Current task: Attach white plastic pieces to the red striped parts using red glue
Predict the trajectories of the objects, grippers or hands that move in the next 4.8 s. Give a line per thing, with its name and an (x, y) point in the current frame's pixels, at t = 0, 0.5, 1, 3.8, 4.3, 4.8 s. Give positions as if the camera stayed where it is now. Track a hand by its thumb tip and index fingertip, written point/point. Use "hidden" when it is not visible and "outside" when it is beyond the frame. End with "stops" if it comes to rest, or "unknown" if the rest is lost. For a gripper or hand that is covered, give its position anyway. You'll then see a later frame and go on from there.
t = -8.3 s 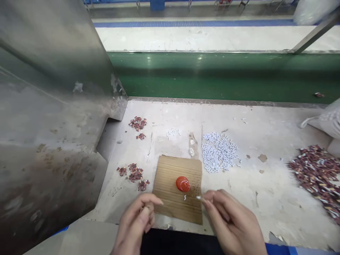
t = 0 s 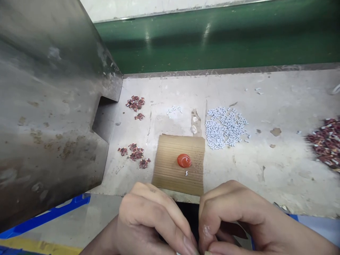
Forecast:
red striped part: hidden (192, 246) (194, 206) (263, 47) stops
small white plastic piece: hidden hidden hidden hidden (190, 224) (198, 188)
left hand: outside outside/(192, 254) (208, 218)/(196, 204) (178, 217)/(185, 211) (184, 233)/(193, 224) (142, 178)/(150, 177)
right hand: outside/(193, 249) (196, 241)/outside (212, 194)/(215, 223) unknown

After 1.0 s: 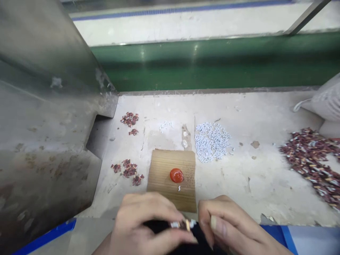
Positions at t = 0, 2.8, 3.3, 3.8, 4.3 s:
red striped part: (183, 225) (227, 88) stops
small white plastic piece: hidden hidden (178, 245) (188, 205) (185, 180)
left hand: (197, 237)/(185, 223) (168, 238)/(175, 231) outside/(181, 245) (134, 198)/(143, 196) (136, 193)/(131, 190)

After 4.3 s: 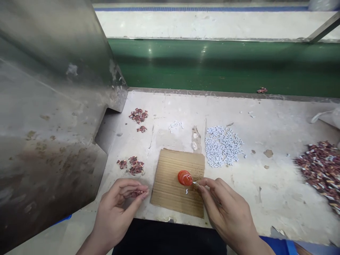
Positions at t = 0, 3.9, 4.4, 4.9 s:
small white plastic piece: (194, 183) hidden hidden outside
red striped part: (139, 191) hidden hidden (197, 254)

